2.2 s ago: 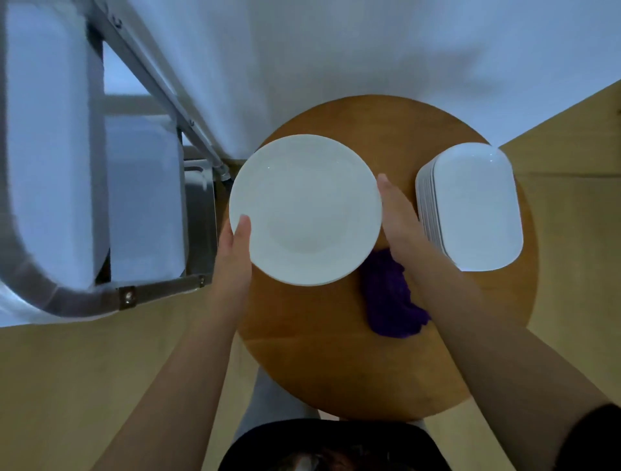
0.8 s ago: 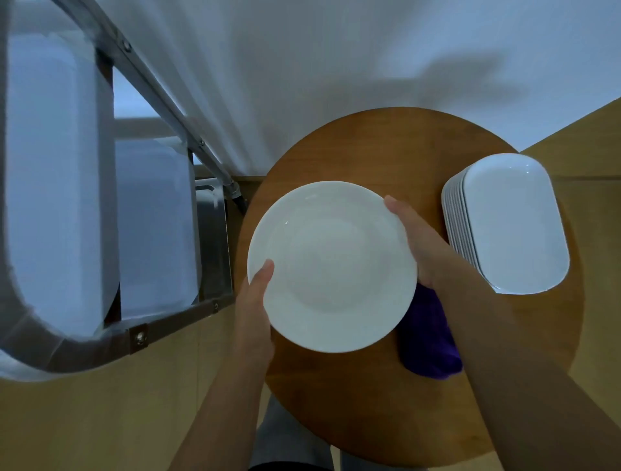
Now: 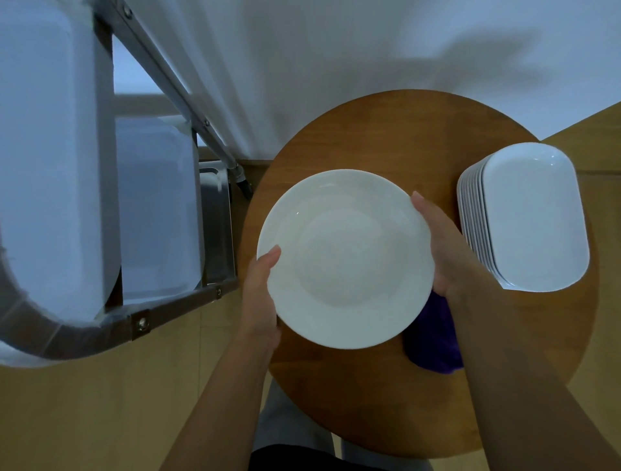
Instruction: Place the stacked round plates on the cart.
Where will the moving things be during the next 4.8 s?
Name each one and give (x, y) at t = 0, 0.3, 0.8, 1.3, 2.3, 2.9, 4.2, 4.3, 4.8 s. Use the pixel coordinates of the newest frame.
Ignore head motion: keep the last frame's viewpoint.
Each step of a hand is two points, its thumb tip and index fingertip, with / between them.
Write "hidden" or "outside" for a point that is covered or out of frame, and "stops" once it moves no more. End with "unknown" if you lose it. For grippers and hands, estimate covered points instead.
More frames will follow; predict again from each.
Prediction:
stack of round white plates: (345, 258) (345, 258) (341, 299) outside outside outside outside stops
left hand: (279, 250)/(279, 242) (285, 260)/(278, 250) (274, 301)/(279, 283) outside unknown
right hand: (411, 196)/(383, 203) (404, 194)/(379, 202) (419, 251)/(383, 254) outside unknown

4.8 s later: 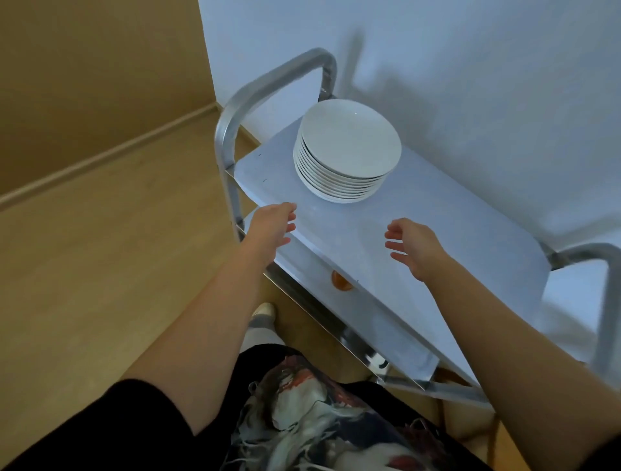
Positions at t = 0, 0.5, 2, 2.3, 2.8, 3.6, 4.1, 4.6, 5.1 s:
stack of round white plates: (347, 149) (348, 150) (352, 162) (351, 161) (348, 152) (347, 157) (348, 153) (344, 147) (344, 147)
left hand: (293, 202)/(292, 207) (323, 124)/(307, 152) (325, 164)/(309, 172) (325, 165)/(311, 171) (316, 108)/(315, 121) (328, 110)/(314, 130) (324, 114)/(314, 128) (297, 167)/(303, 176) (323, 248)/(320, 227)
right hand: (393, 222)/(386, 228) (411, 134)/(401, 153) (363, 125)/(364, 130) (362, 123)/(362, 130) (385, 130)/(371, 147) (380, 155)/(379, 168) (378, 155)/(376, 166) (380, 200)/(381, 204) (389, 271)/(407, 265)

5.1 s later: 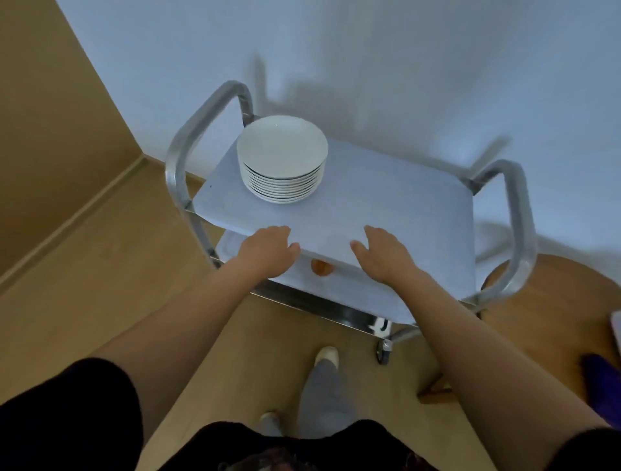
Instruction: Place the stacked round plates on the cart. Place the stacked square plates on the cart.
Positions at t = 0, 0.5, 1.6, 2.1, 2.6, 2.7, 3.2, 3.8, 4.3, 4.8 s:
stack of square white plates: (616, 328) (616, 328) (616, 328) (616, 328) outside outside outside outside outside outside
left hand: (296, 240)/(287, 226) (459, 328)/(437, 304) outside outside outside outside (610, 323)/(591, 333) (610, 342)/(596, 347) outside outside
right hand: (353, 237)/(365, 228) (510, 353)/(510, 350) outside outside outside outside outside outside outside outside

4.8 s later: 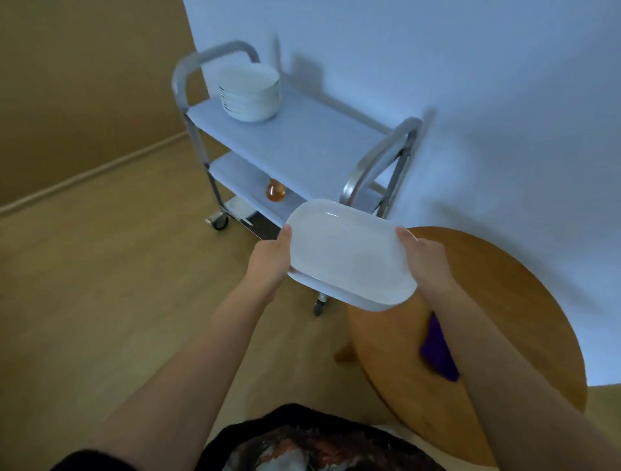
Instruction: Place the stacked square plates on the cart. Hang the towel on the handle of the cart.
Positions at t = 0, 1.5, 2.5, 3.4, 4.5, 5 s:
stack of square white plates: (350, 253) (332, 160) (328, 162) (314, 148) stops
purple towel: (440, 348) (440, 348) (440, 348) (440, 348) (457, 307) (447, 227)
left hand: (285, 224)/(294, 248) (294, 111)/(296, 122) (301, 115)/(296, 127) (455, 240)/(453, 240) (439, 287)/(449, 281) (472, 227)/(468, 220)
right hand: (398, 226)/(395, 254) (354, 122)/(351, 139) (347, 129)/(349, 138) (478, 286)/(478, 292) (460, 310)/(465, 317) (483, 220)/(492, 232)

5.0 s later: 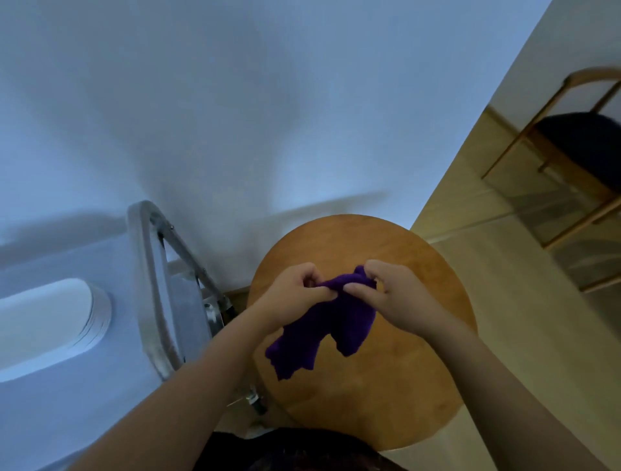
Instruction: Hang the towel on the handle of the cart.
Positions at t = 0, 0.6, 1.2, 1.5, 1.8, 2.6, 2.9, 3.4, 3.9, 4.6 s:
purple towel: (325, 320) (297, 295) (280, 269) (273, 259) (274, 273) (289, 278) (287, 280) (293, 251) (326, 246) (316, 222)
left hand: (337, 289)/(328, 289) (295, 250)/(305, 257) (278, 188)/(296, 208) (291, 171)/(304, 195) (277, 179)/(283, 200) (289, 227)/(280, 216) (259, 210)/(282, 200) (248, 205)/(268, 193) (279, 210)/(255, 227) (242, 147)/(251, 165)
right hand: (344, 284)/(365, 293) (317, 255)/(309, 267) (309, 242)/(332, 254) (274, 261)/(286, 242) (285, 262)/(300, 268) (296, 240)/(293, 238) (307, 238)/(315, 233) (335, 200)/(336, 204) (381, 173)/(372, 170) (386, 149)/(377, 153)

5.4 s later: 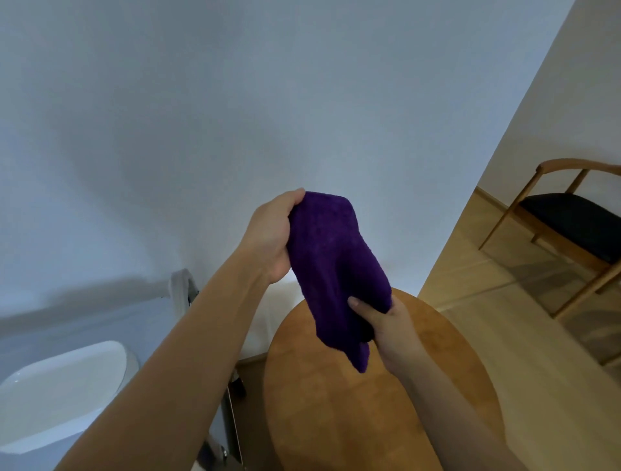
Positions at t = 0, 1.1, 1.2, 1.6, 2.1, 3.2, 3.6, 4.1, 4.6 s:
stack of square white plates: (62, 395) (62, 395) (62, 395) (62, 395) (62, 395) (62, 395) (62, 395) (78, 389) (68, 412)
purple towel: (338, 274) (321, 334) (318, 329) (298, 328) (290, 326) (186, 343) (175, 360) (175, 346) (175, 346)
left hand: (305, 193)/(321, 199) (278, 294)/(276, 277) (273, 307)/(277, 284) (256, 297)/(254, 277) (255, 334)/(251, 341) (190, 353)/(164, 333) (164, 375)/(145, 350) outside outside
right hand: (344, 301)/(350, 282) (344, 288)/(332, 287) (353, 289)/(349, 290) (334, 317)/(327, 299) (315, 277)/(309, 276) (156, 323)/(183, 282) (142, 328)/(147, 282) (107, 360)/(133, 353) (111, 379)/(125, 369)

